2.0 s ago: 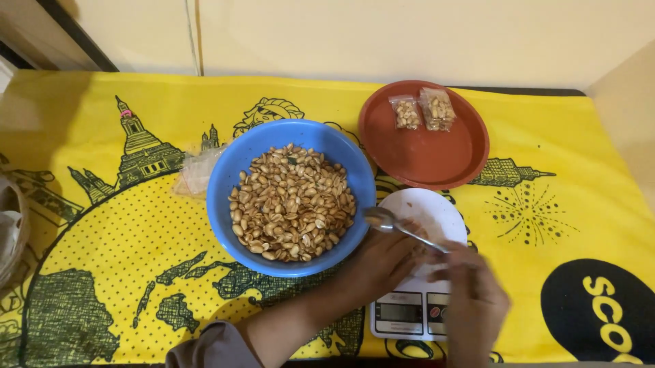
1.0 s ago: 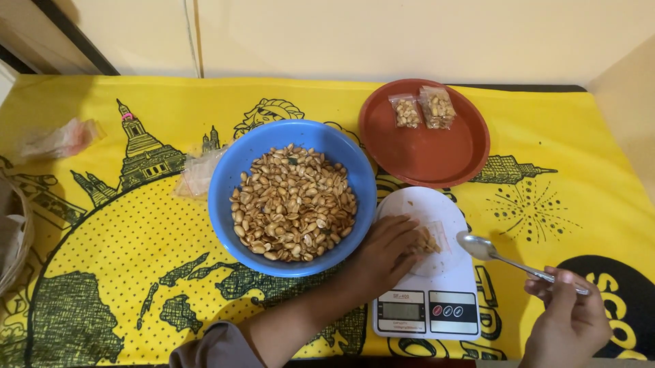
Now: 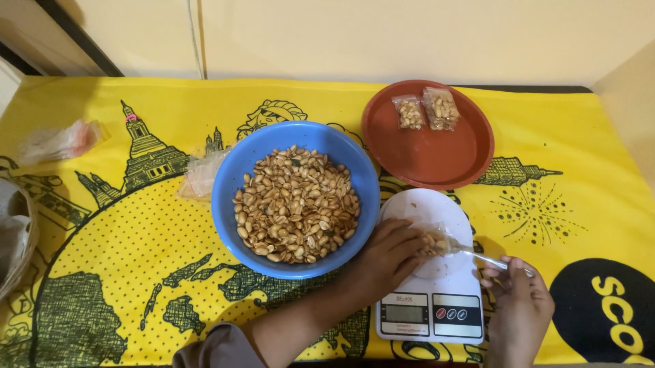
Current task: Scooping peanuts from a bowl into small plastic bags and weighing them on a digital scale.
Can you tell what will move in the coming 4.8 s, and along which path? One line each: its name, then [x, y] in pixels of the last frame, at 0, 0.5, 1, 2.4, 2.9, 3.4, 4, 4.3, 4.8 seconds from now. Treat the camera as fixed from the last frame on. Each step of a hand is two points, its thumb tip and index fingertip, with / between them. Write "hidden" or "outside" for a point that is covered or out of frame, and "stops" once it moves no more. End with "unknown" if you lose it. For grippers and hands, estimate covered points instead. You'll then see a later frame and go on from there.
metal spoon: [479, 257] [492, 256] [433, 241] [509, 267] [489, 262] [476, 259] [479, 260] [483, 258] [482, 266]
right hand: [522, 262]/[505, 259] [535, 265]/[522, 262] [477, 264]/[470, 247] [563, 280]/[545, 278] [535, 272]/[519, 271] [525, 264]/[506, 263] [524, 265]/[506, 263] [530, 265]/[511, 262] [531, 267]/[514, 267]

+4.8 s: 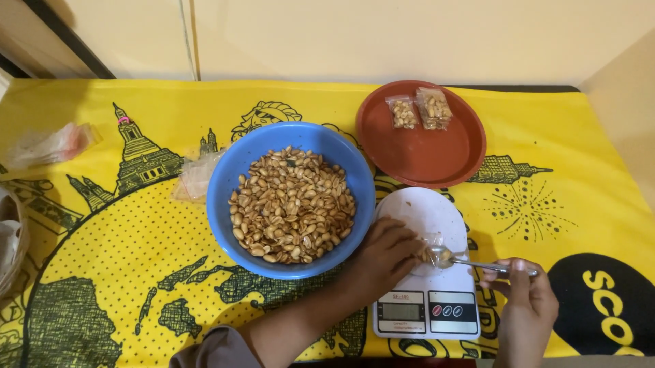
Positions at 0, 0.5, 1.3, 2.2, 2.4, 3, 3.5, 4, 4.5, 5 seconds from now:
metal spoon: [476, 264] [475, 260] [452, 246] [507, 270] [499, 267] [471, 258] [471, 258] [473, 258] [497, 260] [430, 243]
right hand: [523, 263]/[507, 264] [521, 261]/[503, 260] [502, 258]/[486, 250] [562, 281]/[547, 278] [550, 276]/[533, 274] [519, 260]/[500, 260] [519, 260]/[501, 258] [520, 261]/[502, 261] [545, 270]/[532, 267] [476, 254]/[463, 243]

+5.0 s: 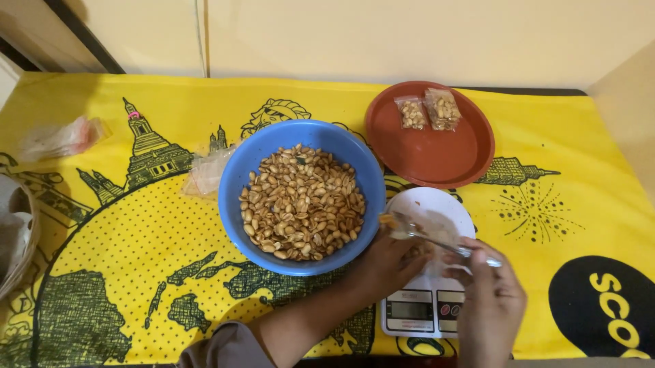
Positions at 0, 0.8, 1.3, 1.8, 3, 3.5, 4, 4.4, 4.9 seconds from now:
metal spoon: [438, 242] [515, 264] [505, 270] [484, 266] [526, 267] [528, 274] [528, 279] [475, 264] [336, 244]
small plastic bag of peanuts: [425, 254] [432, 248] [444, 250] [447, 250] [422, 246] [422, 246] [422, 246] [422, 246] [430, 247]
left hand: [425, 258]/[421, 249] [427, 260]/[428, 236] [448, 271]/[449, 226] [453, 269]/[458, 227] outside unknown
right hand: [484, 254]/[471, 243] [559, 277]/[543, 272] [557, 279]/[542, 277] [519, 278]/[511, 272] [589, 283]/[566, 278] [591, 294]/[569, 287] [598, 299]/[574, 289] [535, 276]/[524, 265] [360, 266]/[363, 245]

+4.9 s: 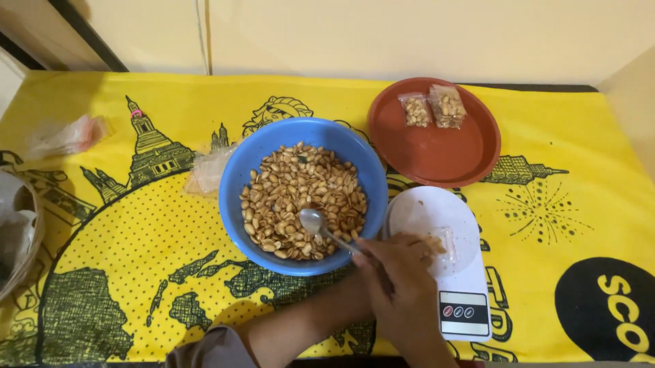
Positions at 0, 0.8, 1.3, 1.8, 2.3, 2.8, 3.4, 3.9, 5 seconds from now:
metal spoon: [340, 241] [321, 206] stops
small plastic bag of peanuts: [436, 246] [443, 255] [465, 180] [442, 144] [437, 159] [437, 162] [435, 162] [436, 160] [436, 154]
left hand: [423, 281]/[427, 271] [440, 287]/[439, 240] [455, 186]/[448, 151] [438, 149]/[436, 143] [432, 156]/[423, 134] [426, 161]/[419, 136] [426, 156]/[426, 152] [431, 159]/[411, 131] [419, 151]/[380, 141]
right hand: [363, 265]/[367, 244] [465, 260]/[466, 247] [482, 185]/[487, 150] [464, 150]/[454, 140] [452, 172]/[446, 163] [458, 174]/[453, 171] [454, 174]/[451, 165] [443, 172]/[444, 167] [451, 171]/[456, 172]

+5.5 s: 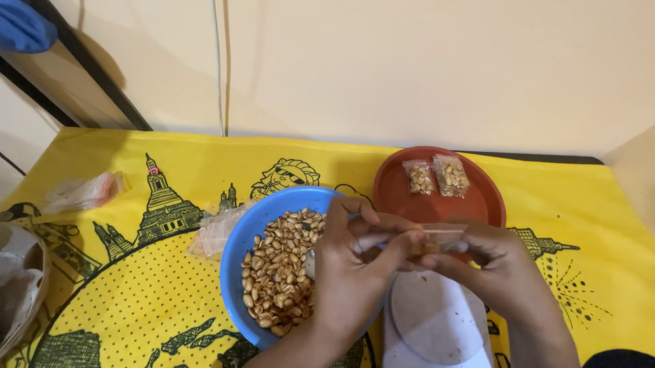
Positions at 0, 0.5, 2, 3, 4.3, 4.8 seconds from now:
small plastic bag of peanuts: [435, 240] [438, 231] [441, 231] [499, 178] hidden [442, 174]
left hand: [410, 237]/[373, 221] [435, 270]/[424, 237] [438, 261]/[427, 232] [388, 235]/[383, 202] [175, 170]/[170, 158] [205, 226]/[209, 220]
right hand: [428, 269]/[423, 244] [439, 253]/[437, 225] [456, 236]/[457, 208] [517, 168]/[528, 161] [425, 174]/[424, 169] [372, 284]/[361, 280]

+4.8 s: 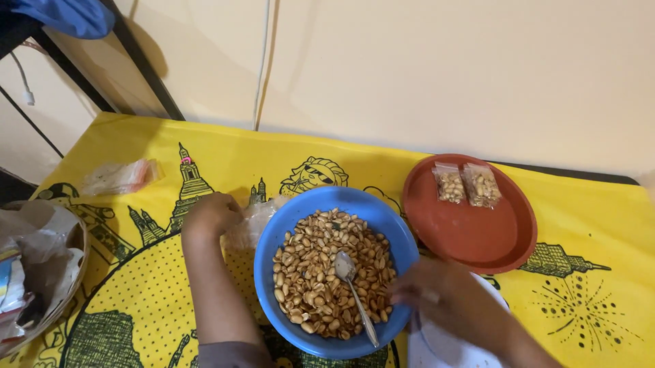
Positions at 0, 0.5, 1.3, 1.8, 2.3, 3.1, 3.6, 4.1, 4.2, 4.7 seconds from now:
metal spoon: [355, 295] [352, 293] [365, 295] [376, 305] [378, 308] [398, 266] [411, 297] stops
empty clear zip bag: hidden hidden [255, 218] [256, 218] [253, 206] [356, 218] [408, 261] [416, 272] [418, 266] [428, 223]
left hand: [234, 221]/[237, 215] [237, 229]/[236, 224] [242, 227]/[235, 222] [241, 218]/[241, 210] [234, 195]/[232, 187] [339, 214]/[347, 189] [395, 263]/[418, 222] [405, 277]/[429, 240] [412, 268]/[427, 235] [417, 241]/[410, 244]
right hand: [405, 290]/[393, 285] [363, 361]/[361, 339] [381, 333]/[380, 321] [387, 322]/[401, 322] [393, 320]/[391, 310] [406, 272]/[400, 268] [435, 272]/[423, 253] [429, 284]/[432, 256] [430, 275]/[433, 253] [432, 243]/[449, 227]

